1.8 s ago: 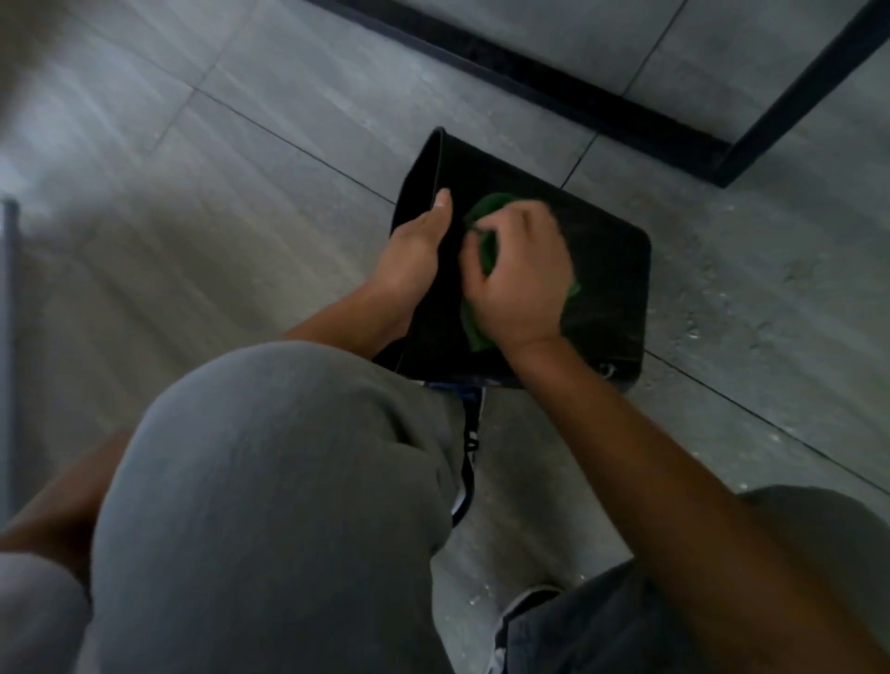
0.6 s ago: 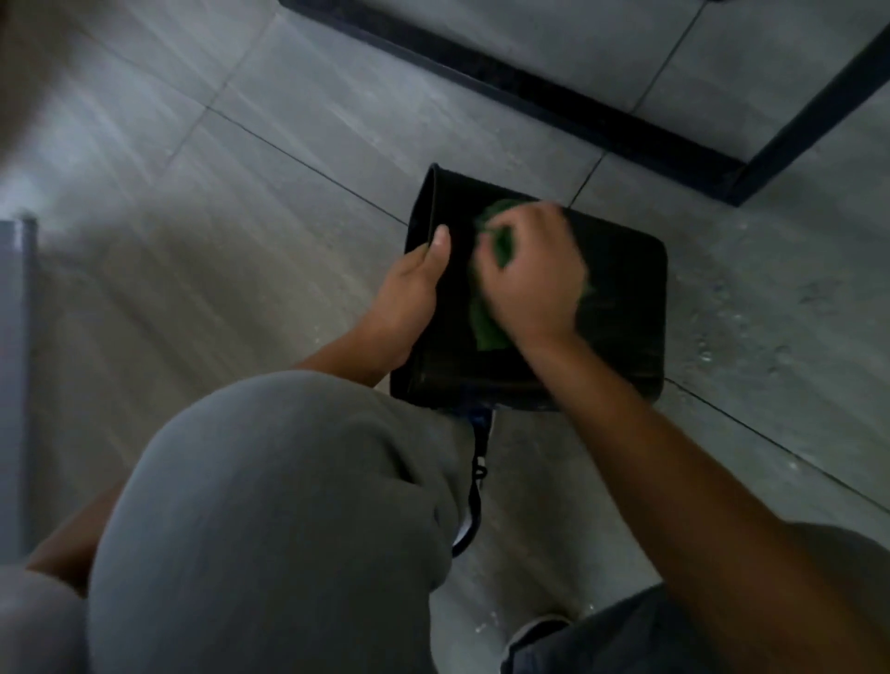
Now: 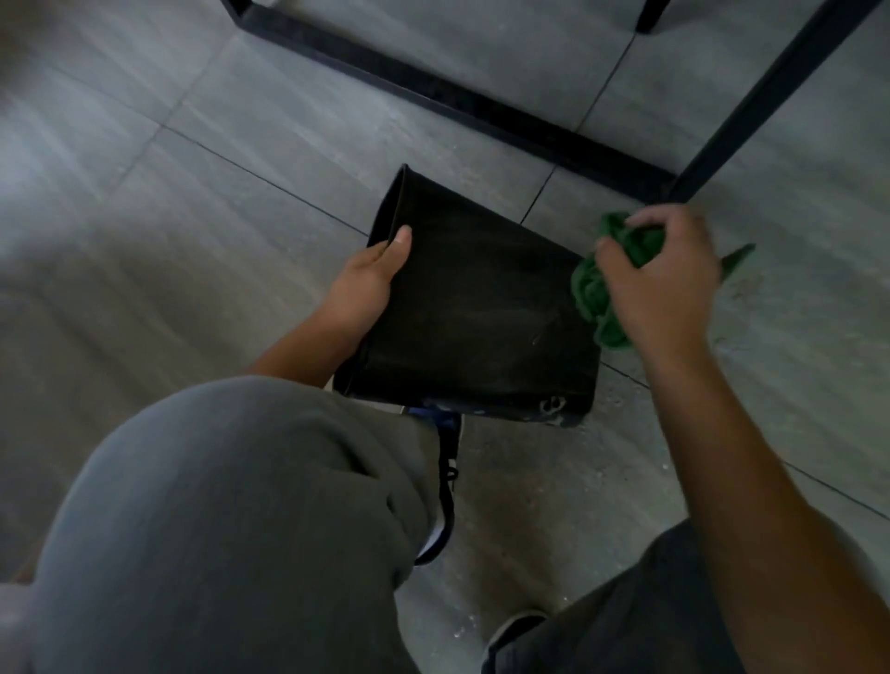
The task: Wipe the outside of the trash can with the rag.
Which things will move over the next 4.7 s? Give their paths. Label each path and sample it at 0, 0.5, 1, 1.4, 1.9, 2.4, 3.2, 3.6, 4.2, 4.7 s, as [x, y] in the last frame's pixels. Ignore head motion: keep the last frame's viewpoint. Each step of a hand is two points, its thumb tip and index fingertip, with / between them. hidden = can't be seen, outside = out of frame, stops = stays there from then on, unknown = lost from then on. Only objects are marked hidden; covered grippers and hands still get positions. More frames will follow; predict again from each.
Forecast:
black trash can: [477, 306] [473, 300] [481, 302] [489, 298] [483, 294] [486, 288] [471, 291] [476, 295] [463, 293] [458, 284]
green rag: [623, 275] [535, 308] [503, 270] [508, 271] [482, 295] [579, 261] [473, 181] [448, 222] [479, 299] [554, 239]
left hand: [406, 225]/[430, 254] [412, 223]/[447, 259] [403, 225]/[441, 259] [416, 228]/[445, 262] [407, 229]/[429, 270] [402, 227]/[423, 245] [375, 211]/[418, 246] [386, 213]/[429, 265] [380, 223]/[407, 255] [384, 202]/[411, 231]
right hand: [602, 238]/[633, 222] [465, 323]/[498, 273] [438, 283]/[452, 243] [445, 250]/[463, 225] [411, 303]/[429, 271] [543, 241]/[564, 224] [457, 172]/[469, 141] [424, 258]/[432, 223] [457, 333]/[464, 300] [537, 255]/[558, 232]

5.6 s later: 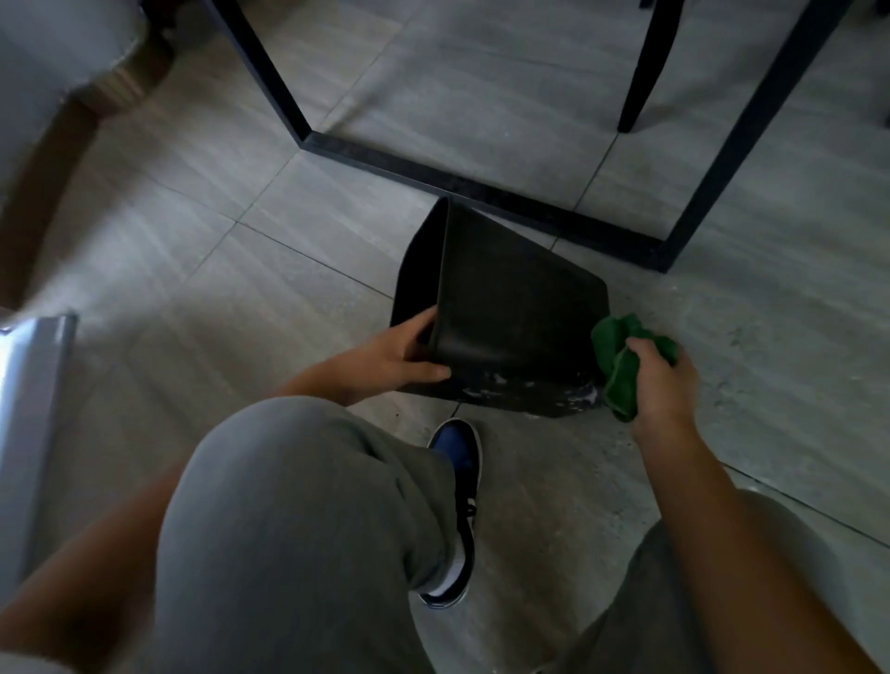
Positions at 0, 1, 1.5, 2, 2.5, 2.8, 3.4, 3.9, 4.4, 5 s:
black trash can: [501, 313] [501, 380] [505, 370] [503, 358] [511, 371] [524, 386] [531, 365] [526, 371] [500, 339] [503, 338]
green rag: [626, 359] [665, 354] [592, 324] [605, 341] [614, 345] [497, 306] [521, 319] [502, 344] [553, 332] [515, 307]
left hand: [450, 376]/[465, 325] [422, 298]/[436, 326] [429, 287]/[451, 316] [425, 281]/[445, 301] [454, 299]/[461, 317] [484, 321]/[481, 341] [455, 291]/[474, 310] [444, 291]/[467, 308] [432, 270]/[453, 286] [413, 284]/[431, 291]
right hand: [628, 337]/[638, 336] [698, 317]/[665, 322] [569, 324]/[575, 306] [612, 322]/[623, 313] [613, 298]/[611, 306] [501, 269]/[497, 269] [504, 308]/[514, 296] [467, 361]/[482, 317] [518, 338]/[547, 306] [514, 307]/[540, 262]

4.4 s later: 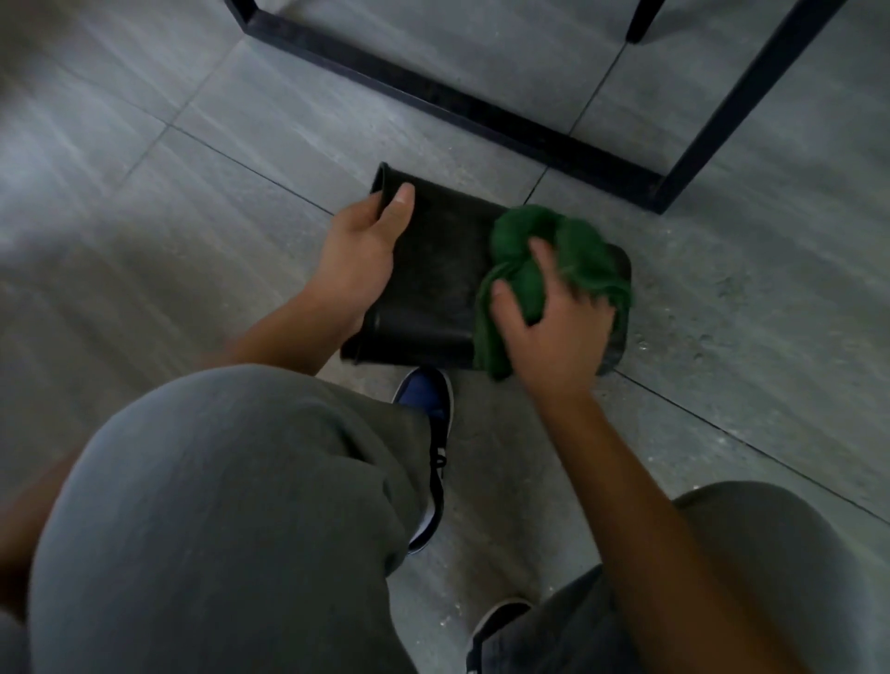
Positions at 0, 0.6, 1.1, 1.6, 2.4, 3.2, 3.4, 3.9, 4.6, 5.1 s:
green rag: [545, 275] [504, 242] [451, 258] [512, 227] [557, 280] [475, 256] [588, 239] [626, 241] [548, 268] [545, 286]
left hand: [404, 190]/[430, 213] [381, 208]/[403, 219] [386, 207]/[412, 219] [380, 215]/[401, 224] [398, 212]/[410, 225] [417, 218]/[434, 225] [414, 223]/[423, 224] [411, 217]/[421, 217] [409, 216]/[423, 217] [420, 223]/[433, 222]
right hand: [504, 281]/[539, 244] [503, 242]/[538, 187] [420, 284]/[434, 247] [504, 231]/[517, 209] [542, 291]/[560, 271] [456, 290]/[463, 257] [575, 240]/[598, 217] [610, 228]/[672, 201] [525, 297]/[577, 250] [499, 308]/[529, 269]

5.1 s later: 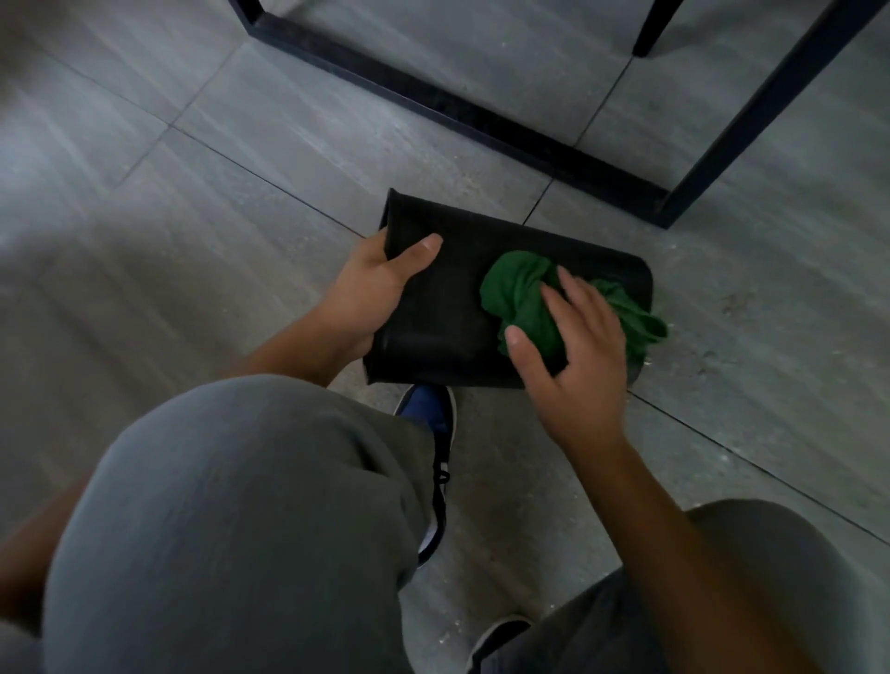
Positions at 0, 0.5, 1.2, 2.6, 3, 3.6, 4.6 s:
green rag: [556, 306] [579, 254] [554, 229] [634, 256] [487, 247] [625, 224] [531, 299]
left hand: [431, 239]/[444, 238] [417, 212]/[442, 234] [406, 213]/[435, 238] [396, 205]/[426, 234] [404, 209]/[437, 241] [395, 209]/[429, 244] [413, 232]/[444, 259]
right hand: [509, 328]/[539, 287] [557, 252]/[600, 219] [549, 219]/[578, 193] [606, 257]/[657, 242] [462, 268]/[502, 226] [591, 227]/[643, 208] [493, 324]/[532, 279]

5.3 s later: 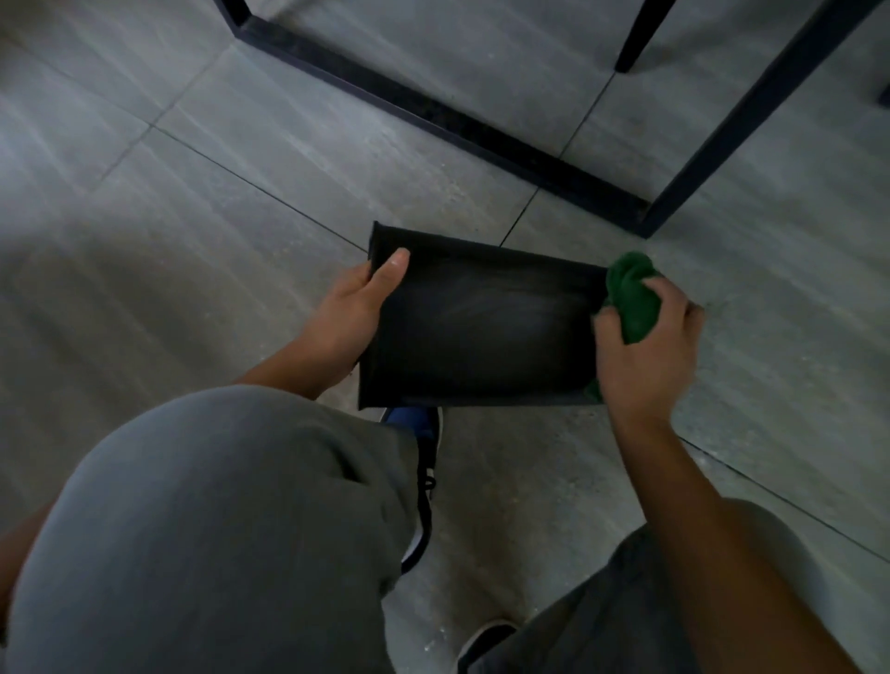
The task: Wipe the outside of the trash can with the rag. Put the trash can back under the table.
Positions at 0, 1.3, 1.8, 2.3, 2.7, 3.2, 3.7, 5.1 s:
black trash can: [498, 322] [494, 294] [488, 292] [503, 284] [533, 273] [529, 253] [572, 247] [527, 266]
green rag: [633, 296] [482, 276] [627, 405] [656, 337] [652, 310] [672, 301] [750, 272] [647, 49]
left hand: [402, 256]/[424, 268] [450, 254]/[436, 296] [491, 226]/[488, 231] [538, 185]/[533, 217] [678, 179]/[640, 252] [422, 256]/[412, 264] [445, 230]/[456, 236] outside
right hand: [607, 310]/[646, 282] [458, 294]/[490, 255] [633, 365]/[643, 357] [661, 296]/[696, 259] [613, 252]/[696, 211] [638, 257]/[712, 202] [712, 248]/[774, 184] outside

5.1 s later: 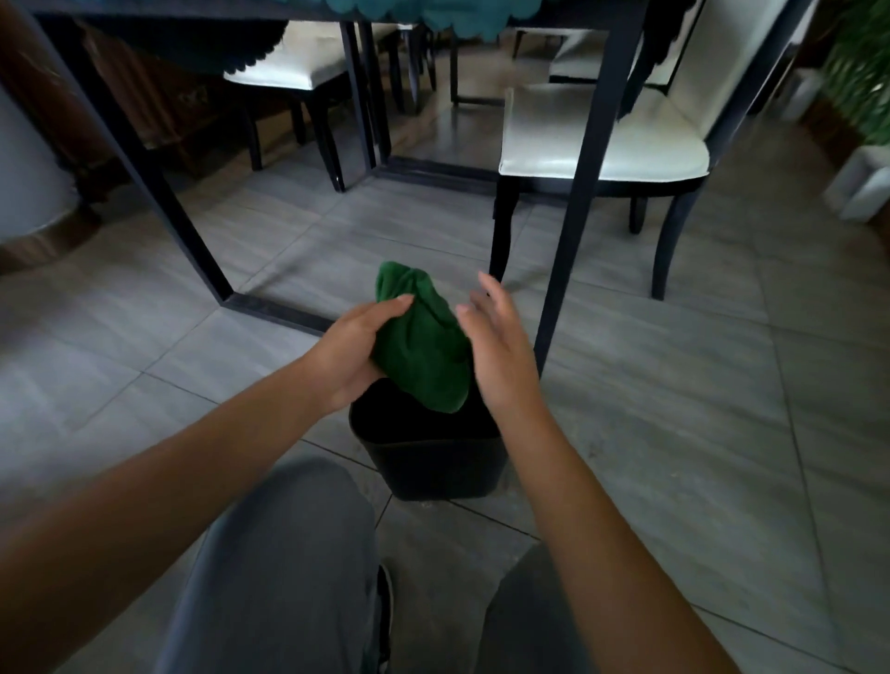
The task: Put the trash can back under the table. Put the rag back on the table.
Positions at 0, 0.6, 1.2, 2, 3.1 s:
green rag: [421, 338] [404, 127] outside outside outside
left hand: [409, 298]/[435, 307] [364, 112]/[377, 143] outside outside outside
right hand: [452, 306]/[474, 270] [453, 57]/[465, 113] outside outside outside

